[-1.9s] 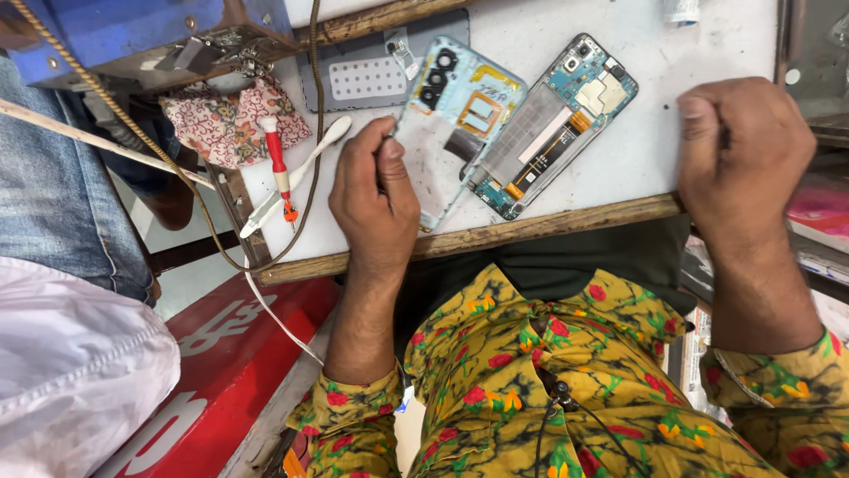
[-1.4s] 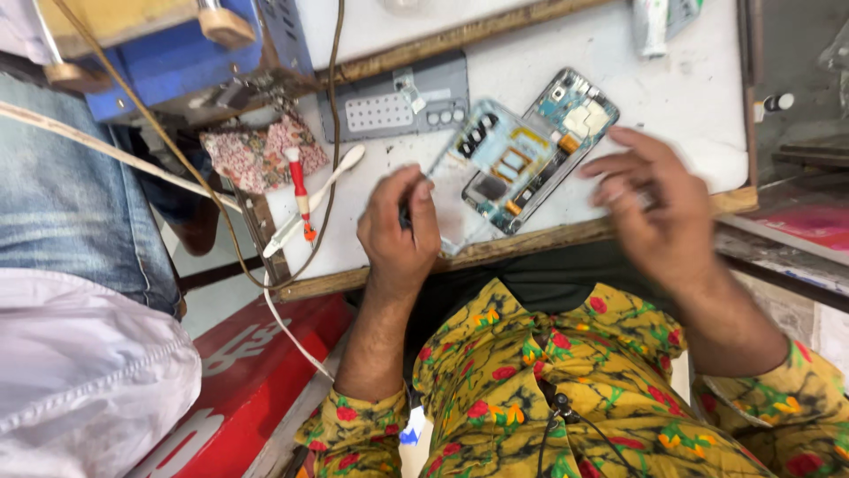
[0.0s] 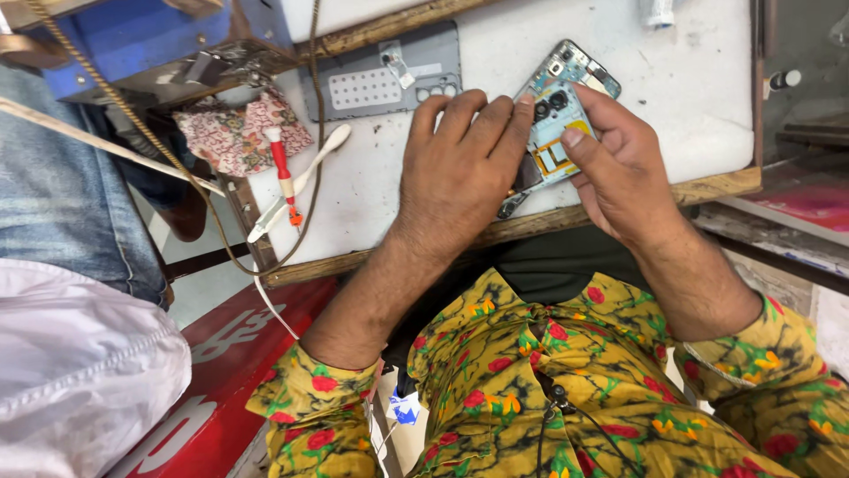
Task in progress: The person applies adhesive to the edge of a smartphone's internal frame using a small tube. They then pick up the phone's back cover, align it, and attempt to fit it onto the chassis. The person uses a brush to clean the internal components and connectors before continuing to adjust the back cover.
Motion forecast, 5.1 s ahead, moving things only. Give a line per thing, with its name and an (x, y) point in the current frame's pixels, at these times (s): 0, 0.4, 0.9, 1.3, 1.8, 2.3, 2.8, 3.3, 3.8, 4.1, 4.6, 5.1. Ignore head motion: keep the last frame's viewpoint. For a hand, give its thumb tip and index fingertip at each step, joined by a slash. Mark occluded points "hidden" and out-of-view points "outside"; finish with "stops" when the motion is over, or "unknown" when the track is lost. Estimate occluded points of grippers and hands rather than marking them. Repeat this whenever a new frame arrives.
light blue phone midframe: (533, 153) (542, 156) (544, 151) (533, 162) (535, 179) (536, 175) (539, 179) (470, 125) (413, 132) (422, 128) (450, 186) (536, 239)
left hand: (515, 144)/(524, 97) (516, 142)/(520, 103) (515, 143)/(520, 100) (515, 145)/(522, 99) (532, 152)/(535, 128) (531, 152)/(528, 139) (534, 154)/(536, 137) (471, 154)/(466, 123) (444, 166)/(441, 137) (444, 163)/(440, 133) (401, 206)/(390, 163) (522, 306)/(469, 259)
right hand: (571, 134)/(556, 88) (565, 139)/(554, 88) (563, 139)/(551, 88) (569, 139)/(555, 95) (573, 143)/(543, 141) (575, 140)/(542, 142) (574, 136)/(552, 137) (488, 142)/(494, 99) (459, 142)/(457, 116) (454, 129)/(452, 104) (491, 159)/(478, 100) (617, 227)/(607, 179)

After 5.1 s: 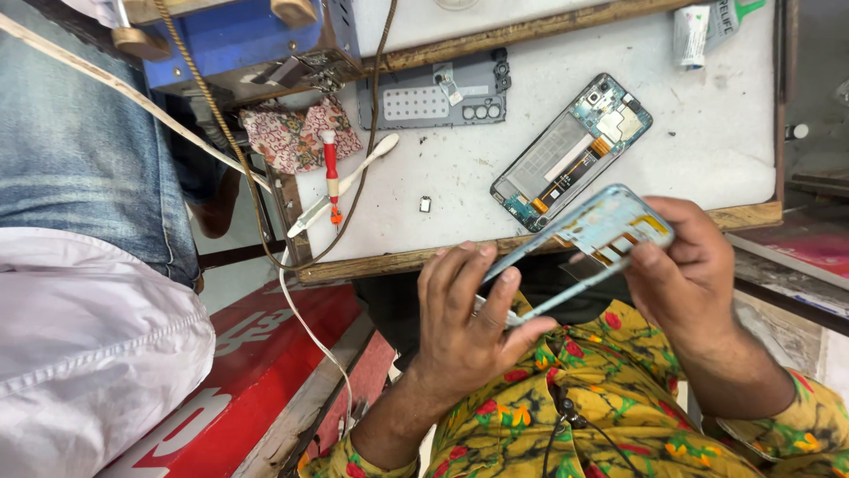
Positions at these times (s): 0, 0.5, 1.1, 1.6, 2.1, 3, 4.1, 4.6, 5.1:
light blue phone midframe: (570, 255) (608, 263) (688, 130) (659, 146) (654, 149) (623, 135) (635, 138) (645, 138) (662, 172)
tiny rectangular speaker component: (424, 204) (424, 204) (424, 204) (430, 217) (464, 207) (542, 182) hidden (558, 183) hidden
left hand: (552, 319)/(513, 263) (479, 234)/(553, 238) (428, 225)/(420, 199) (431, 230)/(420, 212) (506, 236)/(509, 216) (528, 206)/(533, 191) (534, 188)/(530, 176) (544, 196)/(537, 180) (537, 204)/(533, 186)
right hand: (647, 251)/(637, 207) (650, 230)/(624, 181) (728, 171)/(696, 174) (710, 181)/(691, 183) (680, 180)/(667, 176) (632, 180)/(620, 175) (627, 187)/(616, 184) (636, 185)/(626, 180) (621, 187)/(617, 146)

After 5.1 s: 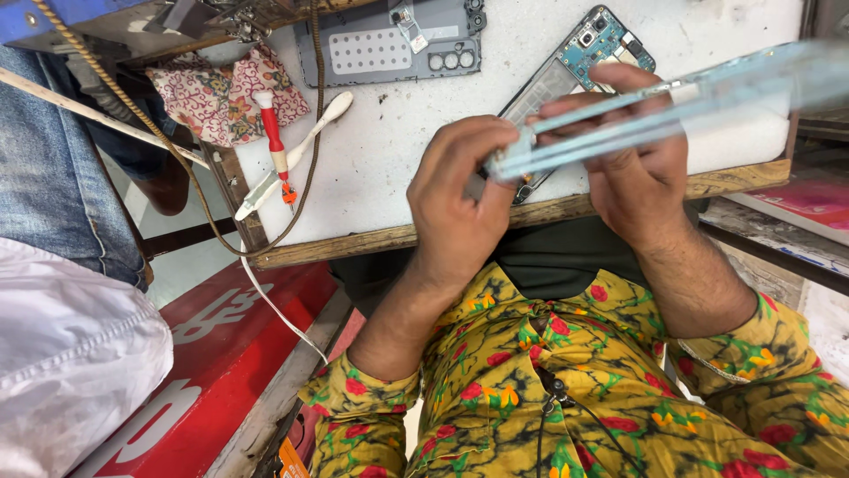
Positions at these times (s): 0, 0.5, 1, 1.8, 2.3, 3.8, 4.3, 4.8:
light blue phone midframe: (657, 113) (661, 137) (632, 173) (472, 98) (418, 105) (540, 123) (546, 124) (561, 120)
phone chassis with screen and exposed circuit board: (568, 90) (568, 90) (568, 90) (568, 90) (568, 90) (568, 90) (559, 127) (586, 135)
tiny rectangular speaker component: hidden hidden hidden (465, 198) (432, 197) hidden hidden hidden
left hand: (513, 159)/(507, 138) (529, 162)/(510, 169) (565, 232)/(538, 171) (427, 216)/(462, 166) (391, 212)/(429, 169) (513, 199)/(511, 140) (537, 174)/(518, 95) (547, 81)/(531, 83)
right hand: (609, 134)/(604, 83) (593, 152)/(587, 93) (583, 142)/(570, 128) (610, 144)/(587, 117) (651, 114)/(674, 58) (647, 117)/(630, 117) (590, 157)/(618, 121) (606, 127)/(654, 42)

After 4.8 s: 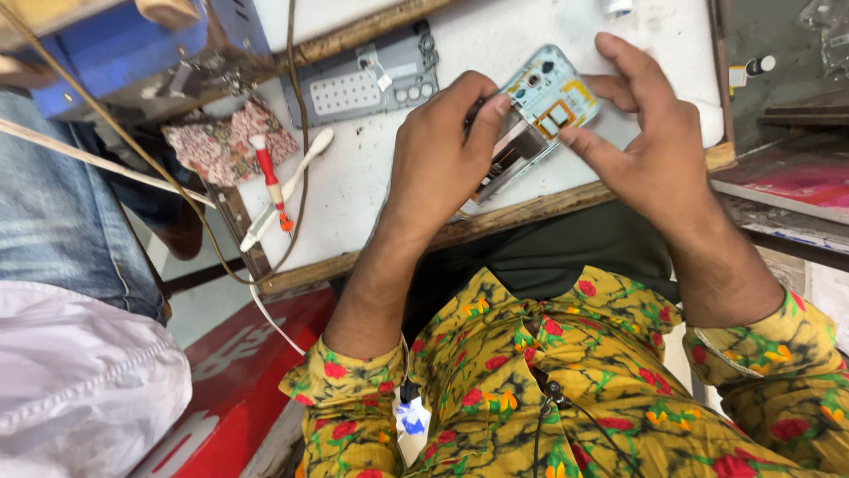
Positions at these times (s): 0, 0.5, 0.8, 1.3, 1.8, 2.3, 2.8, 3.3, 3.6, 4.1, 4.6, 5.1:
light blue phone midframe: (524, 133) (501, 130) (500, 138) (513, 136) (501, 124) (499, 127) (492, 124) (500, 93) (497, 99) (487, 126) (444, 153) (462, 157)
phone chassis with screen and exposed circuit board: (520, 138) (497, 143) (493, 147) (505, 144) (490, 135) (486, 138) (480, 136) (489, 103) (482, 109) (470, 136) (426, 149) (431, 146)
left hand: (505, 100)/(494, 103) (472, 73)/(489, 95) (471, 91)/(486, 115) (455, 102)/(455, 104) (425, 298)/(402, 271) (410, 371)/(375, 332) (408, 359)/(357, 309) (388, 192)/(336, 131) (433, 159)/(437, 179) (404, 169)/(418, 193) (396, 191)/(368, 182) (465, 172)/(442, 150)
right hand: (565, 136)/(598, 58) (554, 61)/(531, 75) (553, 68)/(533, 90) (540, 81)/(516, 95) (533, 79)/(510, 94) (526, 84)/(505, 99) (534, 75)/(504, 86) (579, 33)/(531, 37) (582, 30)/(530, 38) (571, 52)/(523, 64) (492, 136)/(489, 107) (495, 152)/(488, 126)

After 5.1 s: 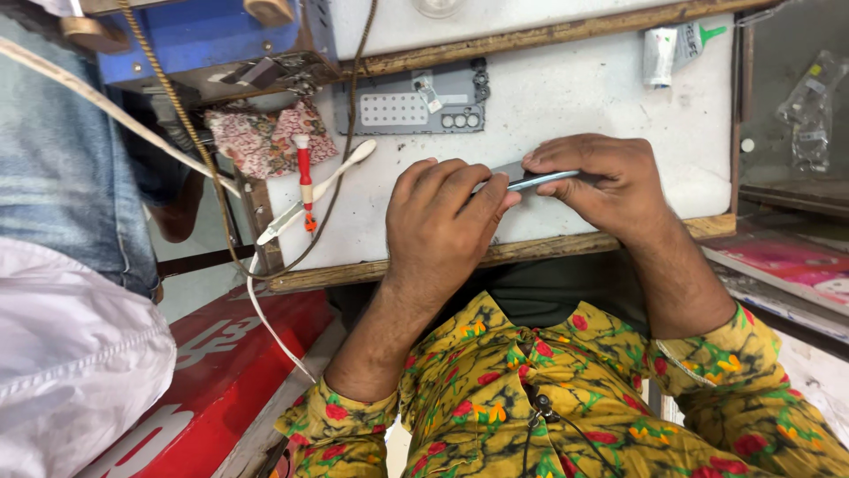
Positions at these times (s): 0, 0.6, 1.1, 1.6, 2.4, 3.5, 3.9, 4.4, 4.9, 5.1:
light blue phone midframe: (511, 186) (520, 180) (483, 191) (476, 191) (546, 253) (530, 225) (521, 221) (516, 212) (489, 235) (485, 243)
phone chassis with screen and exposed circuit board: (508, 173) (511, 172) (481, 181) (476, 187) (532, 216) (513, 206) (518, 208) (516, 207) (487, 218) (486, 223)
left hand: (516, 200)/(501, 177) (522, 195)/(496, 184) (450, 205)/(442, 188) (445, 209)/(432, 186) (547, 258)/(537, 234) (510, 231)/(512, 211) (477, 232)/(467, 212) (475, 223)/(462, 210) (465, 246)/(458, 228) (462, 249)/(459, 236)
right hand: (537, 186)/(535, 162) (543, 188)/(539, 163) (516, 195)/(513, 167) (509, 182)/(508, 166) (556, 251)/(560, 223) (527, 232)/(532, 211) (561, 219)/(563, 200) (559, 208)/(565, 195) (515, 236)/(518, 218) (502, 243)/(506, 228)

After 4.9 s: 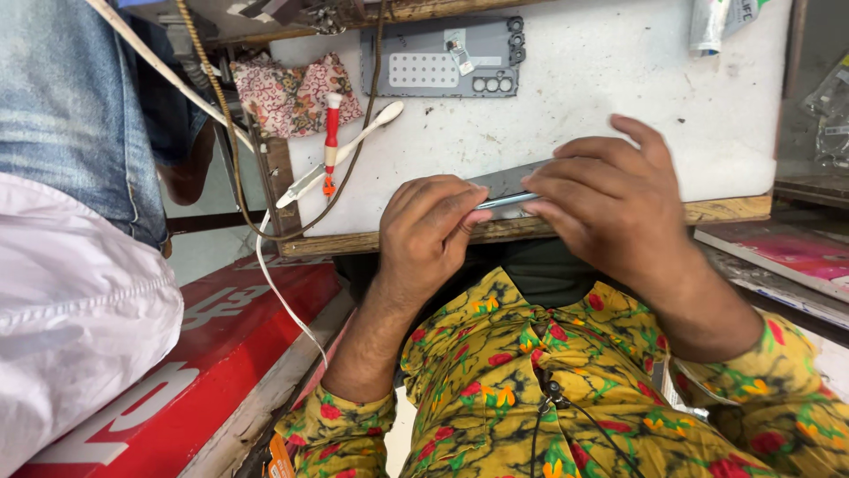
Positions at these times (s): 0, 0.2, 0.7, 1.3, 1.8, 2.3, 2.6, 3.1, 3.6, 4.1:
light blue phone midframe: (511, 200) (506, 209) (520, 209) (530, 204) (526, 193) (511, 183) (525, 121) (539, 122) (647, 108) (609, 96)
phone chassis with screen and exposed circuit board: (511, 182) (509, 187) (522, 182) (554, 156) (548, 146) (511, 170) (528, 128) (537, 134) (638, 120) (606, 95)
left hand: (484, 211)/(479, 190) (481, 214)/(480, 198) (514, 219)/(506, 195) (520, 209)/(520, 190) (510, 198)/(514, 176) (503, 187)/(497, 172) (480, 160)/(450, 108) (503, 175)/(507, 158) (552, 174)/(555, 125) (548, 197)/(548, 149)
right hand: (538, 204)/(544, 183) (523, 209)/(530, 193) (539, 215)/(535, 191) (557, 203)/(545, 192) (554, 199)/(539, 178) (531, 188)/(521, 171) (569, 118)/(568, 106) (596, 113)/(586, 101) (758, 102)/(707, 5) (660, 94)/(690, 28)

